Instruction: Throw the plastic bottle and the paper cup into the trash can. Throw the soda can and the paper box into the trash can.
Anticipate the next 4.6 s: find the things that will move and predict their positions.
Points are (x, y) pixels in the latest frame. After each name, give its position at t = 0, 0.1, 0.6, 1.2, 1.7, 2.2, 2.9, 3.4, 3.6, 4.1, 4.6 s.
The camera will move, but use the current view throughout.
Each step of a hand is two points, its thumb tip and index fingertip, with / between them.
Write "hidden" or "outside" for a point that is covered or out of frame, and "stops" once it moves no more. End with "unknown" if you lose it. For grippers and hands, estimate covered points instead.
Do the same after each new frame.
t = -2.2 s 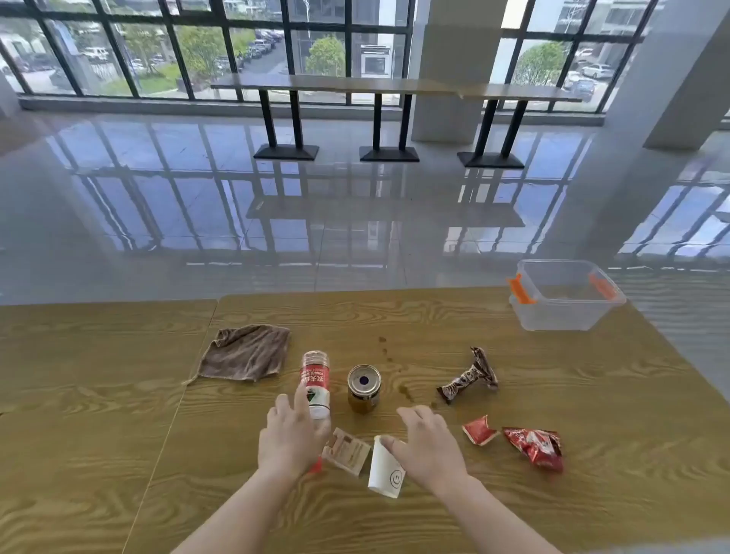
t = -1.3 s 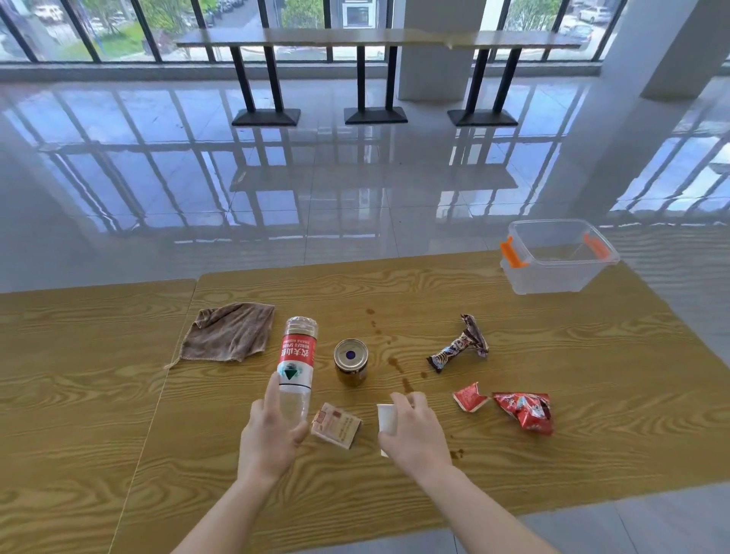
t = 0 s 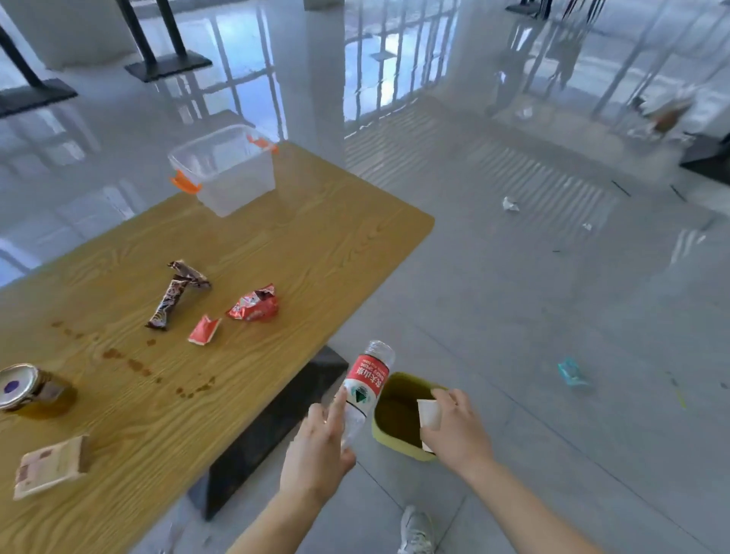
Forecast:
plastic bottle with red label: (363, 391) (379, 397) (401, 412) (412, 423) stops
white paper cup: (429, 419) (438, 423) (432, 421) (419, 442) stops
gold soda can: (34, 392) (34, 392) (34, 392) (34, 392) (34, 392) (34, 392) (34, 392) (34, 392) (34, 392) (34, 392) (49, 381)
small tan paper box: (51, 466) (51, 466) (51, 466) (51, 466) (51, 466) (51, 466) (51, 466) (51, 466) (51, 466) (67, 454) (18, 454)
left hand: (359, 441)/(340, 382) (386, 437)/(367, 384) (415, 423)/(403, 388) (413, 407)/(406, 381) (415, 389)/(408, 364) (402, 374)/(391, 334) (158, 485)/(117, 434) outside (27, 509)/outside (80, 457)/(31, 450) (18, 469)/outside
right hand: (426, 429)/(433, 391) (439, 425)/(446, 392) (441, 411)/(441, 392) (437, 409)/(444, 390) (438, 391)/(441, 372) (422, 365)/(425, 333) (194, 413)/(188, 354) (44, 459)/(44, 403) (41, 432)/(40, 383) (25, 412)/outside (46, 395)/(13, 361)

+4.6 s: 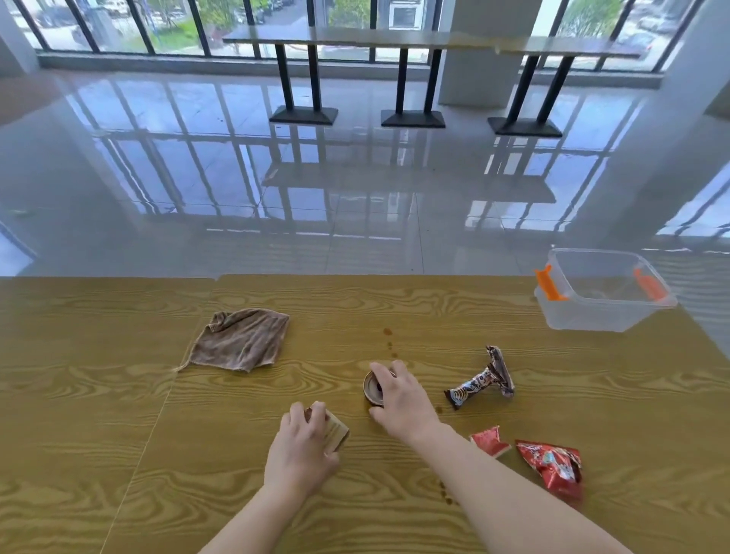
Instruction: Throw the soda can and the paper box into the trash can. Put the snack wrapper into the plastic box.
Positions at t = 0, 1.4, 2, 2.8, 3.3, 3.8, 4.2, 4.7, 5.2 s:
gold soda can: (374, 390) outside outside outside outside outside outside outside hidden
small tan paper box: (331, 430) outside outside outside outside outside outside outside hidden
left hand: (332, 452)/(323, 409) outside outside outside outside outside outside outside (459, 528)/(453, 456)
right hand: (374, 409)/(373, 365) outside outside outside outside outside outside outside (557, 544)/(577, 492)

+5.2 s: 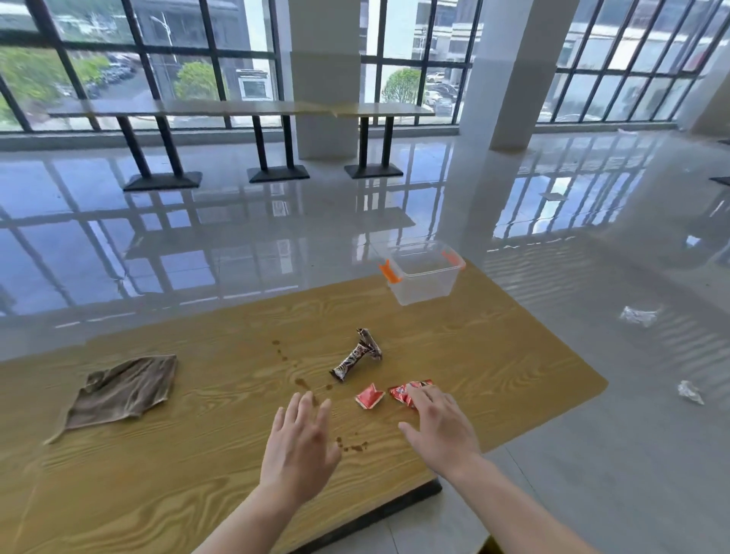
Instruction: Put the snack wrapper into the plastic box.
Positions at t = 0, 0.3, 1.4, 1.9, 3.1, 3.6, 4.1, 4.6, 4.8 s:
clear plastic box with orange latches: (422, 273) (422, 273) (423, 267) (418, 271) (256, 362) (234, 414) (244, 410) stops
left hand: (337, 439)/(326, 395) (333, 401)/(320, 362) (407, 259)/(395, 259) (399, 269)/(392, 258) (209, 386)/(203, 358) (179, 462)/(164, 415) (209, 419)/(183, 397) (206, 423)/(182, 399) (203, 427)/(182, 398)
right hand: (399, 419)/(407, 384) (389, 381)/(397, 351) (454, 256)/(451, 242) (457, 261)/(447, 243) (315, 335)/(294, 312) (301, 382)/(274, 354) (342, 373)/(330, 364) (370, 390)/(360, 394) (365, 392)/(361, 389)

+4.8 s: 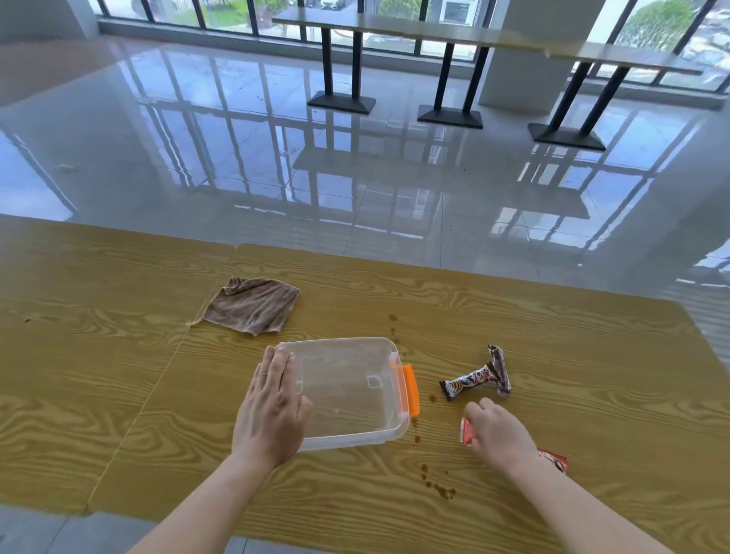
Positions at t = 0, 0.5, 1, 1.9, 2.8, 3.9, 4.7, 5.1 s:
small red snack packet: (465, 431) (356, 386) (345, 414) (345, 414) hidden hidden hidden hidden
large red snack wrapper: (553, 460) (553, 460) (553, 460) (491, 406) (353, 412) stops
brown snack bar wrapper: (467, 382) (467, 382) (467, 382) (467, 382) (467, 382) (459, 382) (330, 401) (321, 419)
brown snack bar wrapper: (500, 370) (500, 370) (500, 370) (500, 370) (500, 370) (500, 370) (500, 370) (488, 359)
left hand: (298, 394)/(290, 353) (305, 403)/(288, 354) (329, 404)/(292, 352) (309, 402)/(293, 351) (274, 377)/(261, 355) (271, 370)/(273, 364) stops
right hand: (475, 433)/(472, 426) (364, 392)/(351, 378) (462, 417)/(458, 395) (481, 413)/(479, 397) (384, 391)/(374, 375) (476, 390)/(471, 386) (341, 395)/(336, 383) (465, 359)/(466, 342)

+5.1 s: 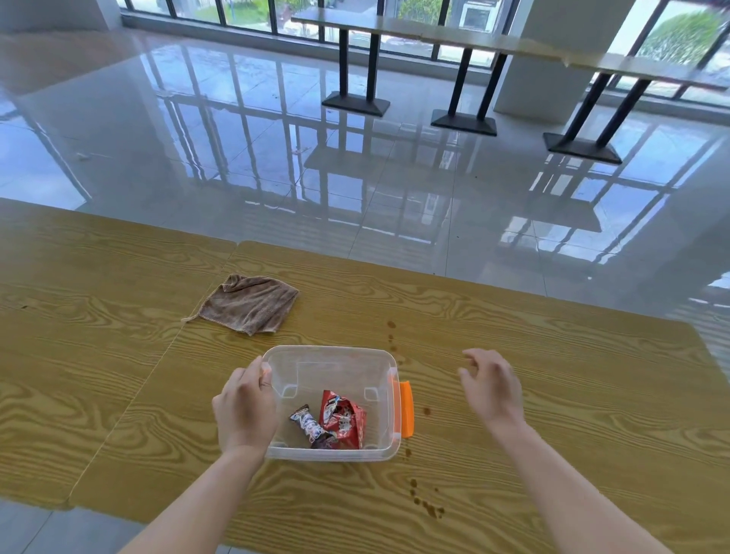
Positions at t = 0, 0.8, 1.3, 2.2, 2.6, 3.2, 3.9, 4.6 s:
clear plastic box with orange latches: (332, 402) (332, 402) (332, 402) (330, 402) (337, 398) (454, 395) (587, 371) (597, 340)
brown snack bar wrapper: (483, 371) (459, 345) (326, 384) (314, 413) stops
left hand: (260, 372)/(265, 368) (261, 373)/(265, 372) (259, 372)/(265, 369) (263, 372)/(263, 371) (269, 368)/(271, 370) (395, 351)/(394, 338) (551, 326)/(549, 329) (577, 299)/(571, 304)
right hand: (463, 372)/(465, 355) (468, 356)/(462, 343) (352, 392)/(333, 390) (387, 389)/(405, 371) (393, 390)/(401, 372) (532, 405)/(544, 385) (688, 371)/(690, 361) (689, 327)/(686, 325)

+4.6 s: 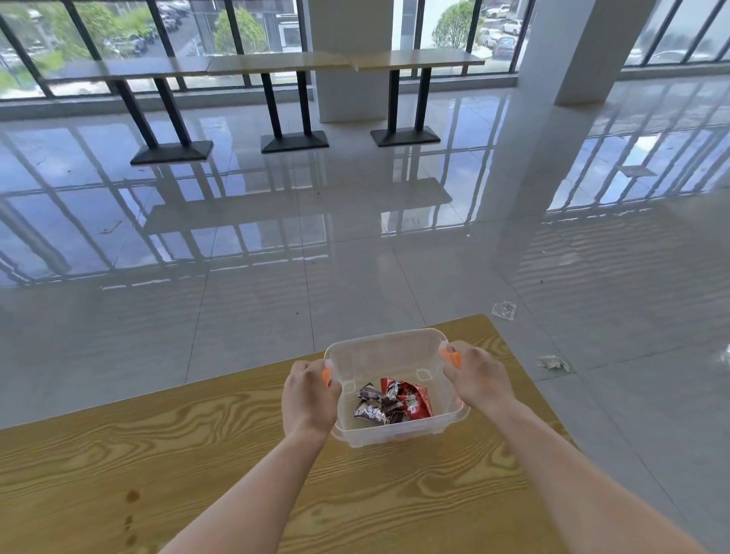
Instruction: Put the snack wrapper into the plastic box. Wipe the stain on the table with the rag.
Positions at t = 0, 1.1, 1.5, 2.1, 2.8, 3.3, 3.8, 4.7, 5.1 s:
left hand: (329, 373)/(327, 379) (244, 454)/(216, 411) outside outside outside outside outside outside outside
right hand: (445, 355)/(448, 348) (308, 443)/(308, 399) outside/(125, 492) outside outside outside outside outside outside

